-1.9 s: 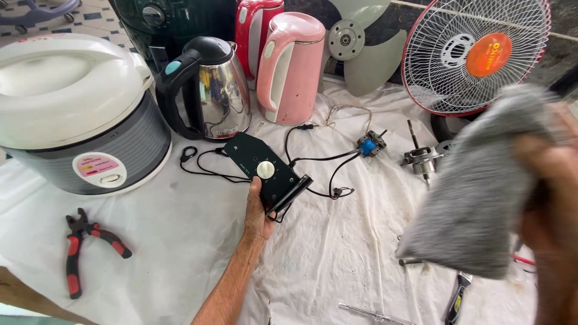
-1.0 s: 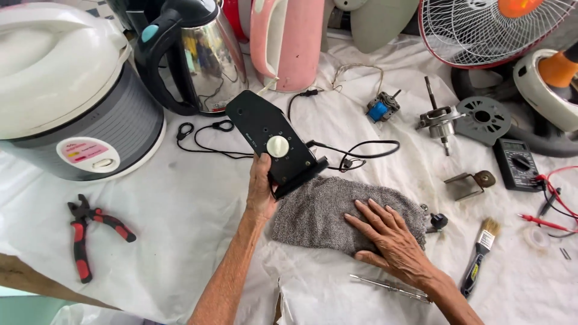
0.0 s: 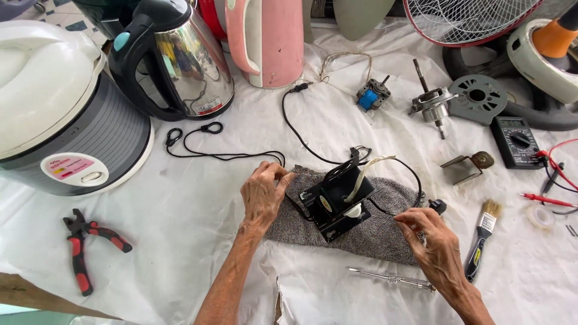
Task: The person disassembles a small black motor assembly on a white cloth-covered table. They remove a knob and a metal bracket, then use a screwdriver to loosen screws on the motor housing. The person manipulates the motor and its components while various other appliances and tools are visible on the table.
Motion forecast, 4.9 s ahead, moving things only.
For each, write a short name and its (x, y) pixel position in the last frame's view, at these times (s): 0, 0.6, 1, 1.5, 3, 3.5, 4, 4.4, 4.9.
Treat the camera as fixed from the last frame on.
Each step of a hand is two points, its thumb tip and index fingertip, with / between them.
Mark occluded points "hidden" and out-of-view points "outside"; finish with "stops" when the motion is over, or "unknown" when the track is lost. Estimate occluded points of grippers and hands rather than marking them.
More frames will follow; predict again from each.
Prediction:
black motor assembly with white knob: (338, 197) (338, 197) (338, 197) (338, 197) (338, 197) (330, 200) (316, 188) (310, 173) (310, 172)
gray towel: (348, 221) (352, 224) (343, 221) (332, 220) (333, 210) stops
clear-handled tester screwdriver: (392, 278) (392, 278) (392, 278) (392, 278) (392, 278) (387, 278) (375, 237) (368, 225) (365, 223)
left hand: (293, 173)/(285, 178) (298, 183)/(283, 184) (291, 181)/(276, 179) (279, 181)/(263, 181) outside (339, 227)/(313, 189) (321, 205)/(303, 186) (315, 191)/(299, 174) (316, 191)/(299, 174)
right hand: (402, 227)/(398, 219) (414, 238)/(410, 231) (399, 262)/(401, 251) (416, 251)/(415, 238) outside (403, 291)/(404, 281) (384, 256)/(388, 244) (373, 241)/(379, 234) (370, 237)/(375, 230)

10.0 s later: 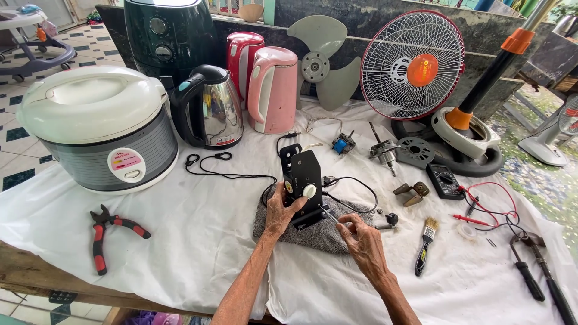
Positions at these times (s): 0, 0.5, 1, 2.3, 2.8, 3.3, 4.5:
clear-handled tester screwdriver: (340, 222) (340, 224) (337, 219) (376, 253) hidden hidden (339, 222)
right hand: (337, 227)/(339, 225) (339, 227)/(341, 221) (339, 227)/(340, 220) (369, 256)/(367, 245) (355, 271)/(360, 232) (345, 266)/(345, 231) (340, 227)/(333, 214)

